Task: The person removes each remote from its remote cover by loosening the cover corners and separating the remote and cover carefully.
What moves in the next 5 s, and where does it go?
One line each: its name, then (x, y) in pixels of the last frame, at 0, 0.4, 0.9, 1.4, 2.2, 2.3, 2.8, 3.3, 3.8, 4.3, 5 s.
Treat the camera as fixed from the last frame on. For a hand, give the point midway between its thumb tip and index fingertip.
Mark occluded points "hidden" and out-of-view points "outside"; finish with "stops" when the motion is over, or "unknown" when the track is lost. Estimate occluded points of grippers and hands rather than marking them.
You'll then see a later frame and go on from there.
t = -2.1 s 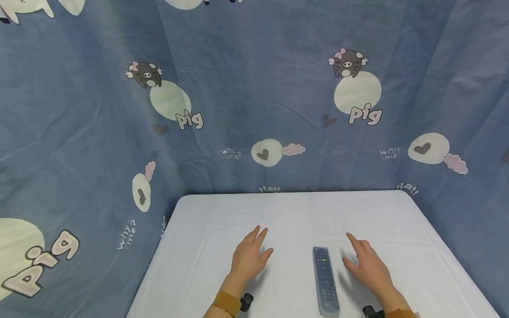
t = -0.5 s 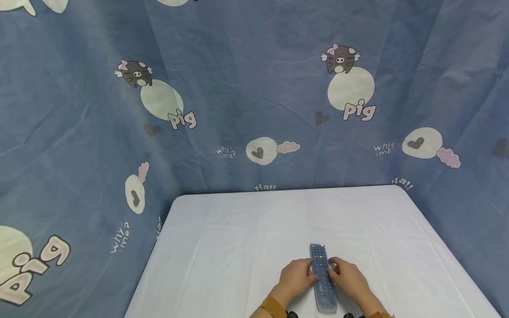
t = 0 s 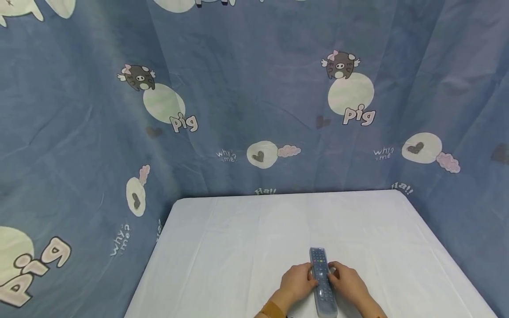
black remote control: (322, 281) (319, 279) (306, 271) (294, 259) (291, 259) (292, 259) (292, 260) (291, 260) (292, 259) (295, 252) (300, 259)
translucent silicone remote cover: (322, 281) (319, 279) (306, 271) (294, 259) (291, 259) (292, 259) (292, 260) (291, 260) (292, 259) (295, 252) (300, 259)
left hand: (308, 272) (305, 269) (292, 262) (279, 253) (277, 253) (277, 253) (278, 250) (281, 251) (283, 251) (284, 250) (287, 257)
right hand: (320, 270) (318, 268) (306, 260) (294, 251) (292, 252) (292, 252) (293, 253) (293, 253) (294, 250) (298, 245) (294, 245)

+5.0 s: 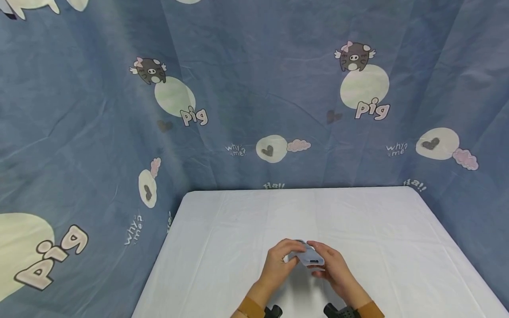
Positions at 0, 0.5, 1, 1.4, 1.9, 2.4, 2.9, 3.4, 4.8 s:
left hand: (296, 252) (291, 252) (287, 240) (287, 237) (288, 240) (287, 242) (286, 242) (286, 240) (291, 232)

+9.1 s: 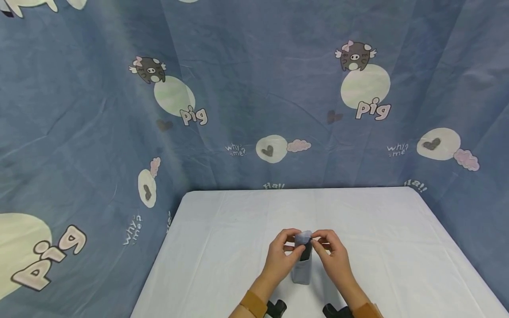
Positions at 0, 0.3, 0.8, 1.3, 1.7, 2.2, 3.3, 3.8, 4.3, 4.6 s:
right hand: (303, 237) (298, 240) (299, 241) stops

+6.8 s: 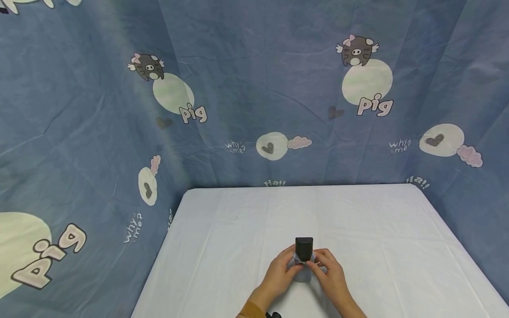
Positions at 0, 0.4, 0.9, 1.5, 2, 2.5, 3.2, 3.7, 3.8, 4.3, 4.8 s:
translucent silicone remote cover: (304, 268) (304, 268) (303, 267) (305, 263) (313, 254) (312, 252) (310, 250) (306, 252) (306, 253) (309, 252) (310, 252)
left hand: (297, 254) (295, 255) (293, 255) (291, 251) (286, 239) (287, 242) (281, 245) stops

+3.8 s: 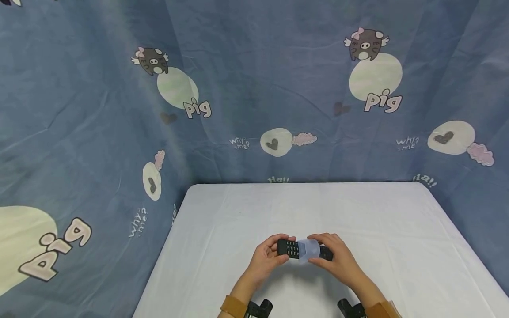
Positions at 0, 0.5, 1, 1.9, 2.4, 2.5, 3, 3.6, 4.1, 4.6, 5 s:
translucent silicone remote cover: (310, 251) (313, 249) (314, 250) (317, 251) (318, 250) (318, 250) (319, 249) (321, 250) stops
right hand: (300, 247) (304, 246) (306, 247) (309, 247) (311, 248) (311, 248) (312, 247) (316, 246) (318, 248) stops

